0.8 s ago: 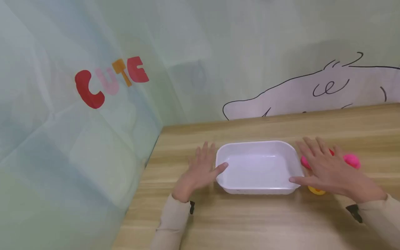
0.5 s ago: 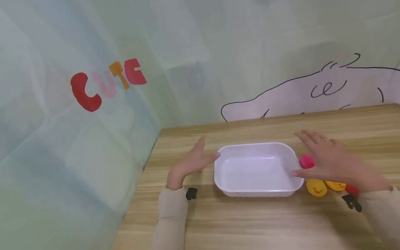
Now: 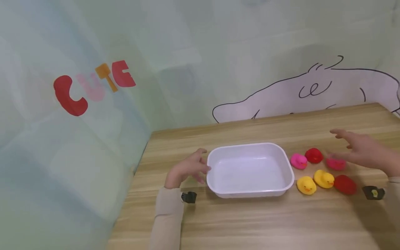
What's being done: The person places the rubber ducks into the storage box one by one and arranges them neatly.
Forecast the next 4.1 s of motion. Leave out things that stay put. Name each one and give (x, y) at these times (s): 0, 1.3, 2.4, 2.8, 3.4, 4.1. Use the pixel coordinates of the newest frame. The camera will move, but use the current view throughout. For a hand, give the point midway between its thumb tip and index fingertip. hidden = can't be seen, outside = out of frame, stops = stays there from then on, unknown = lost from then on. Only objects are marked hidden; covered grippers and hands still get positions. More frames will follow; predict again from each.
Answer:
pink rubber duck: (336, 163) (319, 159) (239, 161) (234, 162) (223, 168) (224, 169)
left hand: (202, 159) (203, 168) stops
right hand: (319, 145) (304, 155) (227, 158) (221, 161) (210, 166) (220, 160)

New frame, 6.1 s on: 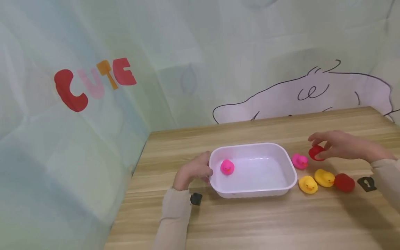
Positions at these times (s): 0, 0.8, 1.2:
red rubber duck: (317, 153) (283, 147) (267, 147)
right hand: (301, 151) (269, 147) (253, 148)

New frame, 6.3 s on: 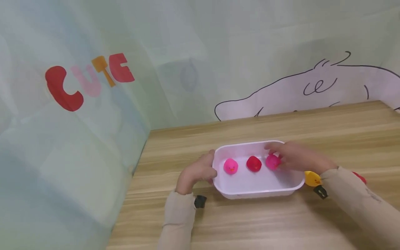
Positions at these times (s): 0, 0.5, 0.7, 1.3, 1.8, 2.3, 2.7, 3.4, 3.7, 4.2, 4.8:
yellow rubber duck: (312, 178) (312, 178) (312, 178) (312, 178) (315, 178) (317, 175) (318, 172) (285, 163) (269, 163) (242, 176) (235, 182)
right hand: (261, 159) (265, 155) (272, 151) (297, 165) (295, 170) (299, 170) (300, 167) (271, 162) (255, 163) (230, 173) (222, 180)

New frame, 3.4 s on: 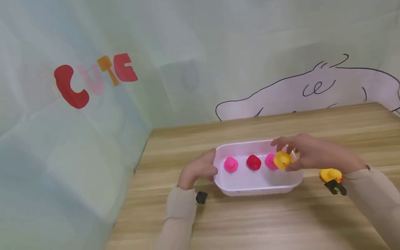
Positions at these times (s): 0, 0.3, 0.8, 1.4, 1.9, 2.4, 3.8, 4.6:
yellow rubber duck: (283, 160) (268, 160) (242, 172) (235, 179) stops
right hand: (270, 160) (254, 161) (230, 171) (222, 178) (221, 178) (229, 171) (318, 165) (313, 165)

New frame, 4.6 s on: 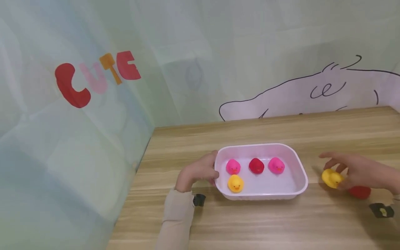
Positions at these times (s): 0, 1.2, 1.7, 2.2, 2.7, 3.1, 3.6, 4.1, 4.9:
yellow rubber duck: (333, 178) (273, 170) (261, 179) stops
red rubber duck: (359, 190) (359, 190) (359, 190) (359, 190) (359, 190) (359, 190) (359, 190) (359, 189) (341, 173)
right hand: (318, 171) (258, 168) (246, 179) (244, 179) (265, 167) (294, 167) (332, 174) (343, 181) (324, 163)

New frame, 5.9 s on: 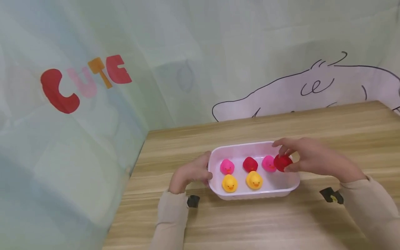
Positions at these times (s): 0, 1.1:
red rubber duck: (283, 162) (276, 180)
right hand: (270, 161) (260, 178)

